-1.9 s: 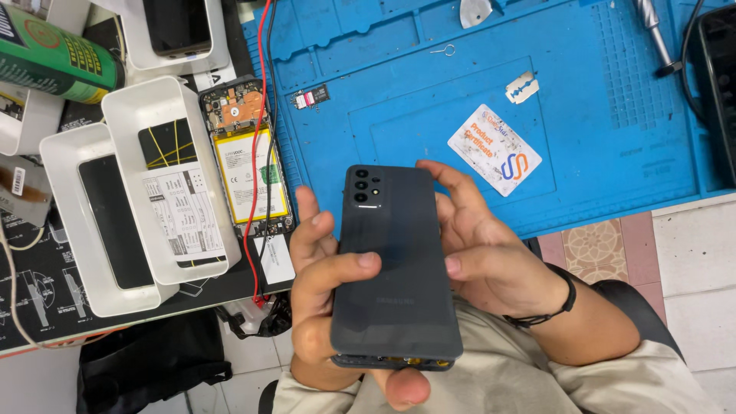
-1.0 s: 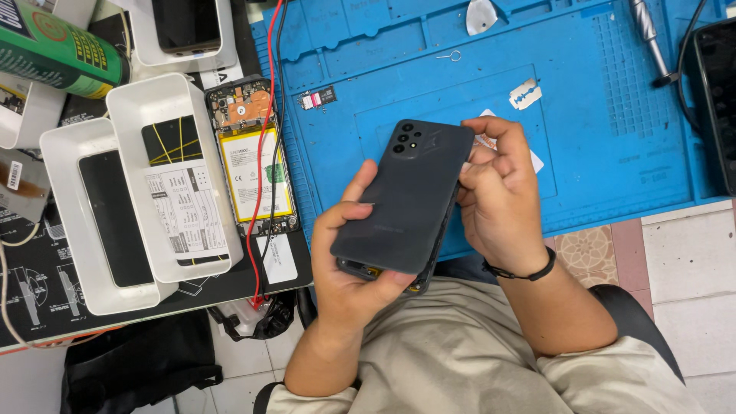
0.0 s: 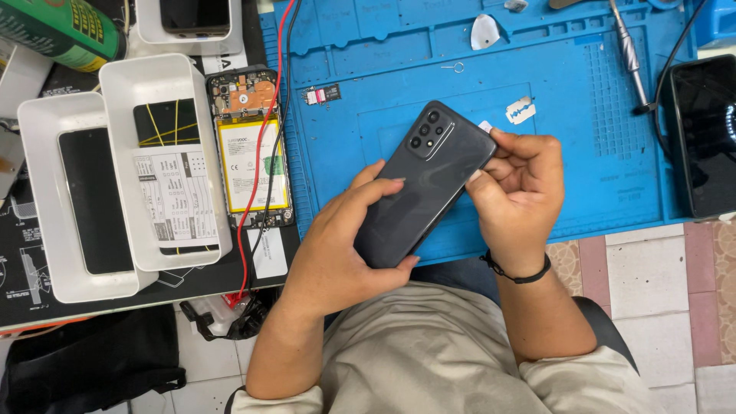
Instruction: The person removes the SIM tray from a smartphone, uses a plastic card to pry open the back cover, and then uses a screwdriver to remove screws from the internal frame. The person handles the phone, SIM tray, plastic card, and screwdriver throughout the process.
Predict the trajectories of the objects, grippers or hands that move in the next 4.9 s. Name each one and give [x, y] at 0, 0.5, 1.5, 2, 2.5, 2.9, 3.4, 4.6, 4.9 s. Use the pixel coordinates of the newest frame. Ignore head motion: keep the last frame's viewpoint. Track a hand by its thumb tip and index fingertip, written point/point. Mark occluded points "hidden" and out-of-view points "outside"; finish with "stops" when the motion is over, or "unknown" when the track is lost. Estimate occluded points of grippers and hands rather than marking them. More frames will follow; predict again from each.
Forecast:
dark gray smartphone body: [423, 189] [428, 194] [433, 198] [429, 204] [428, 206] [430, 206] [446, 199] [438, 182] [436, 182]
dark gray phone back cover: [423, 186] [428, 192] [432, 196] [428, 201] [425, 201] [422, 202] [425, 192] [396, 172] [384, 185]
left hand: [412, 263]/[395, 180] [413, 268]/[400, 195] [399, 254]/[408, 193] [417, 253]/[408, 187] [419, 258]/[416, 185] [422, 258]/[417, 185] [433, 250]/[418, 170] [412, 209]/[401, 156] [390, 198]/[400, 159]
right hand: [474, 169]/[502, 139] [487, 169]/[508, 156] [498, 188]/[478, 126] [500, 195]/[482, 142] [491, 189]/[477, 137] [490, 184]/[481, 137] [478, 180]/[463, 127] [461, 184]/[445, 161] [464, 174]/[447, 154]

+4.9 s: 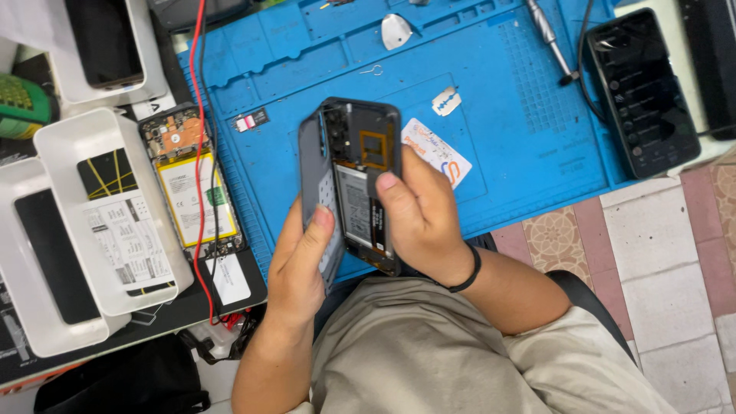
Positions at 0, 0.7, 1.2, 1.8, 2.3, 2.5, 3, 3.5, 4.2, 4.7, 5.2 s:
dark gray smartphone body: [363, 186] [385, 187] [382, 173] [312, 243] [298, 240] [313, 233] [331, 226] [344, 229] [342, 233] stops
dark gray phone back cover: [320, 195] [307, 215] [239, 227] [223, 198] [306, 53] [270, 40] [242, 59] stops
white printed plastic card: [432, 155] [432, 155] [432, 155] [432, 155] [432, 155] [432, 155] [432, 161] [427, 154] outside [495, 17] [473, 39]
blue electric screwdriver tool: hidden hidden hidden hidden hidden hidden hidden hidden outside outside [515, 86]
left hand: [320, 209]/[332, 168] [298, 235]/[320, 209] [255, 252]/[257, 221] [245, 210]/[219, 187] [300, 263]/[247, 238] [323, 262]/[258, 230] [335, 261]/[270, 228] [339, 267]/[288, 244] [334, 268]/[285, 242] [335, 271]/[282, 239] [350, 270]/[277, 218]
right hand: [386, 174]/[371, 157] [411, 153]/[380, 144] [391, 132]/[389, 141] [324, 218]/[289, 186] [388, 23]/[390, 0] [340, 7]/outside [409, 180]/[421, 127] [411, 179]/[411, 97] outside unknown

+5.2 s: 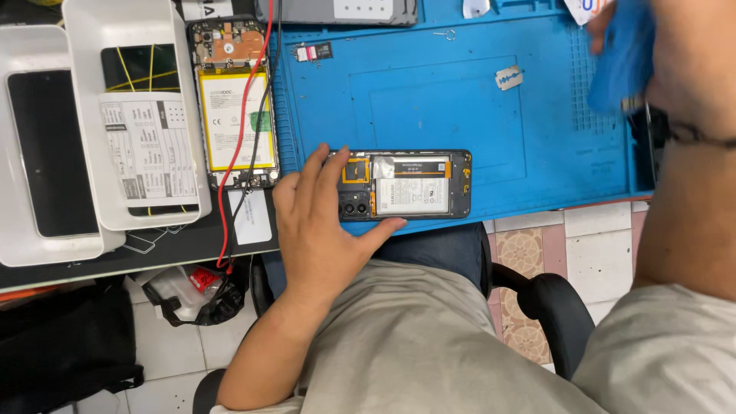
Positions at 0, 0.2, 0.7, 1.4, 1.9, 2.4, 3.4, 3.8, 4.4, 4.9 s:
blue electric screwdriver tool: [622, 55] [601, 155] [551, 272] [535, 256] [527, 253] [551, 239] [543, 234] [538, 234] [529, 235] [521, 234]
left hand: [399, 222]/[341, 153] [402, 220]/[343, 157] [399, 221]/[345, 164] [393, 222]/[345, 168] [393, 222]/[345, 170] [394, 221]/[352, 174] [482, 211]/[454, 150] [475, 214]/[452, 146] [462, 215]/[451, 139] [459, 216]/[451, 138]
right hand: [611, 18]/outside [586, 140]/[588, 106] [534, 281]/[523, 247] [525, 280]/[519, 243] [519, 278]/[513, 244] [547, 261]/[539, 213] [538, 252]/[543, 217] [530, 254]/[537, 219] [523, 252]/[526, 219] [514, 252]/[520, 219]

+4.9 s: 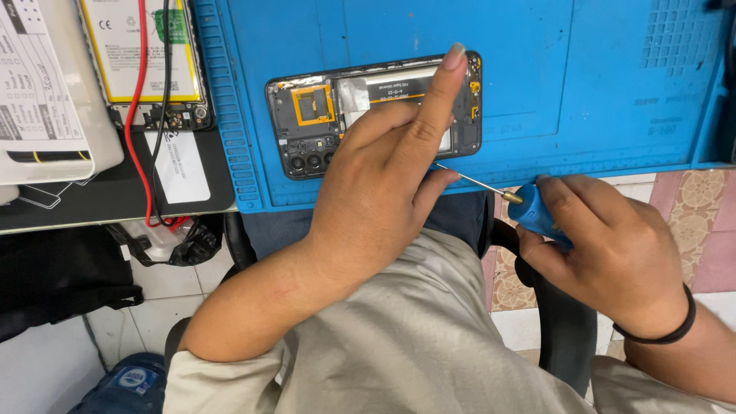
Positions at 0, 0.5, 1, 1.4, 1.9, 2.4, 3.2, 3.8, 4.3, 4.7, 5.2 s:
dark gray smartphone body: [374, 115] [372, 115] [374, 114] [377, 116] [378, 116] [378, 120] [380, 125] [386, 126] [384, 129] stops
blue electric screwdriver tool: [541, 212] [528, 211] [522, 213] [513, 214] [504, 214] [502, 215] [494, 216] [487, 216] [500, 219] [518, 209] [503, 210]
left hand: [458, 178]/[452, 58] [442, 177]/[446, 56] [421, 172]/[422, 54] [412, 179]/[414, 69] [421, 184]/[386, 54] [410, 192]/[352, 77] [411, 198]/[350, 83] [410, 203]/[358, 78] [394, 215]/[308, 95] [392, 215]/[276, 104] [401, 201]/[270, 98]
right hand: [527, 226]/[545, 185] [515, 224]/[529, 183] [507, 228]/[523, 185] [499, 229]/[516, 186] [490, 227]/[507, 183] [489, 227]/[504, 183] [481, 230]/[493, 184] [477, 233]/[486, 184] [492, 231]/[499, 185] [511, 214]/[514, 173] [498, 221]/[497, 175]

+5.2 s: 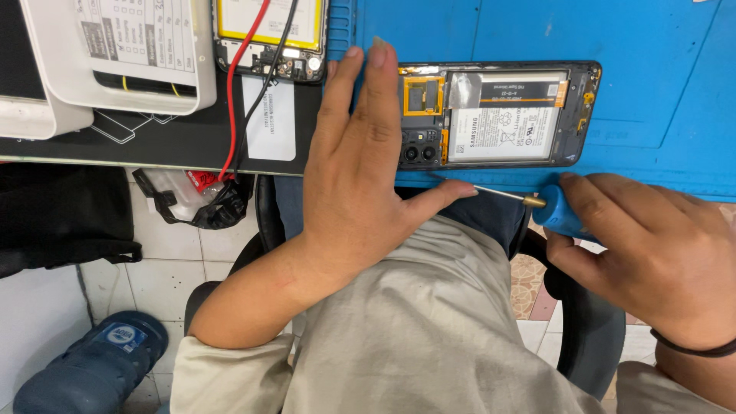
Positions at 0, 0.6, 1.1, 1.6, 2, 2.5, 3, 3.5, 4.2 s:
blue electric screwdriver tool: [568, 214] [558, 210] [557, 210] [550, 204] [578, 218] [573, 237] [565, 261] [574, 247] [569, 254]
left hand: [469, 190]/[383, 57] [467, 191]/[388, 54] [453, 211]/[367, 45] [455, 188]/[376, 48] [439, 222]/[439, 165] [431, 262]/[430, 243] [401, 294]/[402, 282] [415, 281]/[414, 260] [402, 292]/[408, 276]
right hand: [557, 225]/[571, 178] [547, 223]/[562, 174] [544, 223]/[557, 172] [545, 220]/[553, 166] [556, 235]/[554, 175] [518, 264]/[525, 240] [517, 281]/[520, 258] [525, 272]/[535, 246] [524, 282]/[528, 253]

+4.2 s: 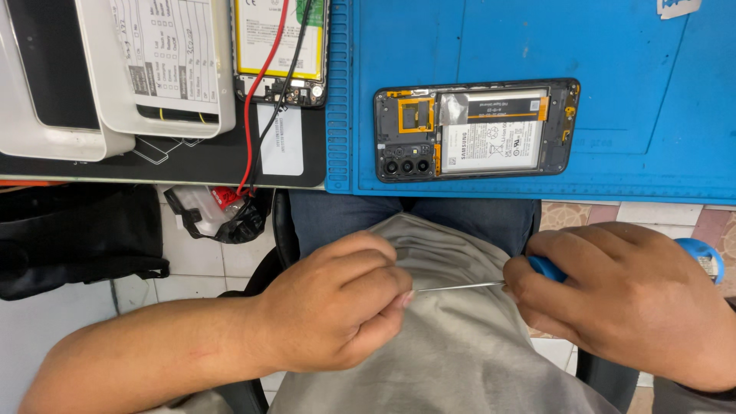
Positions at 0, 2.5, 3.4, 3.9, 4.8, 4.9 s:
dark gray smartphone body: [476, 130] [476, 130] [476, 130] [457, 148] [460, 146] [461, 139]
blue electric screwdriver tool: [558, 270] hidden [628, 152] [654, 177] [639, 197] [637, 198]
left hand: [400, 307]/[404, 292] [177, 193]/[168, 195] [342, 249]/[304, 178] [427, 208]/[379, 89] [426, 197]/[385, 97] [425, 194]/[385, 95]

